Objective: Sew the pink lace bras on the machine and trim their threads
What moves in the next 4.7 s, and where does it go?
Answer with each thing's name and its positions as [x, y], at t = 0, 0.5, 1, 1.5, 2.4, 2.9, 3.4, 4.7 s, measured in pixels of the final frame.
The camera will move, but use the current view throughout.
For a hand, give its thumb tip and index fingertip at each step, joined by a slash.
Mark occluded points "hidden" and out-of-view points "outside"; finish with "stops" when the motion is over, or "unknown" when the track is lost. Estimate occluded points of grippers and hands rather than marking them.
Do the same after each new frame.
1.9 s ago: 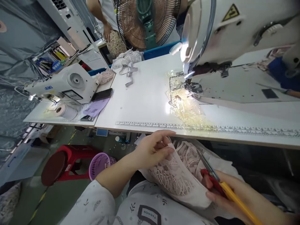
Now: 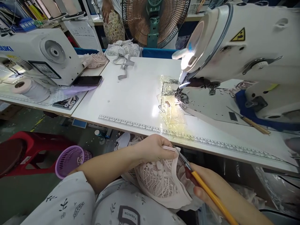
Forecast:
pink lace bra: [162, 180] [161, 179] [160, 179] [162, 178] [162, 177] [165, 179] [166, 178] [168, 180]
left hand: [178, 157]/[169, 156] [179, 157]/[170, 157] [177, 157]/[171, 158] [179, 159]/[171, 159] [180, 158]/[168, 158] [181, 163]/[169, 162] [180, 164]/[169, 162] [185, 166]/[169, 165]
right hand: [190, 188]/[193, 186] [184, 177]/[189, 183] [186, 170]/[192, 178] [187, 178]/[202, 183] [189, 180]/[203, 183] [188, 179]/[199, 182] [188, 180]/[196, 184] [191, 181]/[192, 185]

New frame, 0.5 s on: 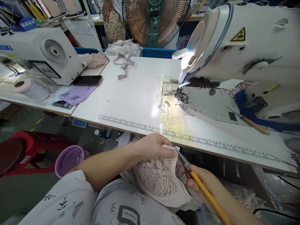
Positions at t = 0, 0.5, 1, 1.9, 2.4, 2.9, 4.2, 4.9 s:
scissors with red and orange handles: [194, 176] [197, 170] [200, 174] [199, 175] [197, 175] [195, 176] [190, 177] [190, 177]
pink lace bra: [160, 179] [160, 179] [162, 178] [162, 177] [164, 178] [165, 178] stops
left hand: [179, 157]/[169, 157] [177, 157]/[171, 158] [179, 159]/[170, 158] [180, 158]/[167, 158] [181, 163]/[169, 162] [180, 164]/[168, 162] [185, 166]/[169, 164] [185, 167]/[167, 164]
right hand: [184, 177]/[188, 183] [186, 170]/[191, 178] [186, 178]/[202, 183] [188, 180]/[202, 183] [188, 179]/[199, 182] [187, 180]/[196, 184] [191, 181]/[191, 185] [188, 181]/[193, 185]

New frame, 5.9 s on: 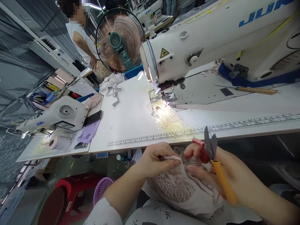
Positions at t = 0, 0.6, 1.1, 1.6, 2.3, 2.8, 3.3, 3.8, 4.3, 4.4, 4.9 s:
scissors with red and orange handles: [214, 161] [180, 156] [166, 150] [161, 141] [156, 131] [163, 129] [211, 111] [221, 88] stops
pink lace bra: [179, 186] [166, 182] [158, 177] [151, 164] [155, 158] [157, 152] [158, 147] [151, 146] [129, 138] [129, 132] [129, 127]
left hand: [182, 164]/[181, 164] [168, 155]/[167, 155] [159, 157]/[157, 155] [152, 149]/[147, 151] [157, 145]/[155, 147] [159, 141]/[160, 144] [155, 136]/[156, 141] [140, 128]/[139, 131] [105, 117]/[104, 120] [105, 113]/[104, 115] [107, 111]/[104, 113]
right hand: [185, 164]/[193, 160] [168, 157]/[177, 157] [160, 159]/[167, 155] unknown

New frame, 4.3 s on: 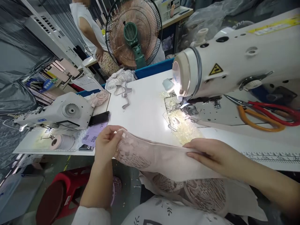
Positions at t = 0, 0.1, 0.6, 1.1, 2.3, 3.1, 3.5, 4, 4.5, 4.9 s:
pink lace bra: [152, 159] [148, 147] [146, 139] [138, 142] [144, 137] [142, 143] [144, 142] [142, 141] [147, 138] [151, 138]
left hand: [124, 130]/[122, 131] [122, 122]/[119, 123] [122, 118]/[116, 118] [107, 118]/[102, 121] [173, 113]/[175, 107] [154, 132]/[155, 133] [157, 129]/[159, 132] [158, 129]/[158, 133] [168, 117]/[167, 118] [178, 122]/[176, 124]
right hand: [189, 151]/[185, 152] [189, 141]/[187, 144] [191, 128]/[190, 130] [194, 131]/[192, 137] outside [206, 161]/[219, 171] [191, 138]/[179, 135] [189, 142]/[185, 146] [192, 169]/[186, 173] [194, 147]/[189, 139]

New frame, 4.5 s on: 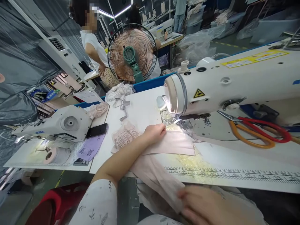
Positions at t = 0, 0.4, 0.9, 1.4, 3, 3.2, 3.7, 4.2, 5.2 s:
pink lace bra: [143, 153] [147, 153] [147, 152] [148, 153] [147, 146] [146, 149] [147, 144] [145, 141] [145, 138]
left hand: [163, 131]/[163, 132] [172, 137]/[171, 138] [184, 144]/[175, 131] [184, 142]/[175, 136] [184, 142]/[180, 139] [180, 138]/[175, 130] [178, 146]/[184, 144] [175, 141]/[179, 142] [172, 135]/[176, 137]
right hand: [187, 190]/[182, 194] [189, 164]/[184, 154] [188, 154]/[185, 142] [226, 182]/[222, 175] unknown

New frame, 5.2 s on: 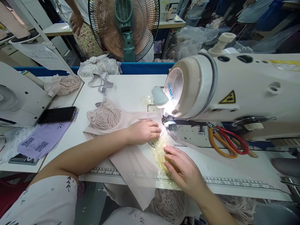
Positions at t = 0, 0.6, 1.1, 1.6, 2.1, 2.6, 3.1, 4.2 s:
pink lace bra: [124, 134] [124, 135] [126, 132] [118, 133] [125, 155] [129, 146] [123, 147] [125, 142]
left hand: [156, 135]/[158, 137] [155, 133]/[158, 135] [153, 126]/[156, 126] [107, 127]/[112, 123] [105, 119]/[99, 122] [158, 113]/[154, 115] [155, 141]/[158, 130] [163, 139]/[161, 128]
right hand: [166, 162]/[164, 158] [166, 162]/[163, 158] [167, 163]/[163, 158] [154, 180]/[142, 178] [175, 142]/[173, 146] [151, 149]/[153, 140] [149, 154]/[148, 143] [166, 163]/[163, 149]

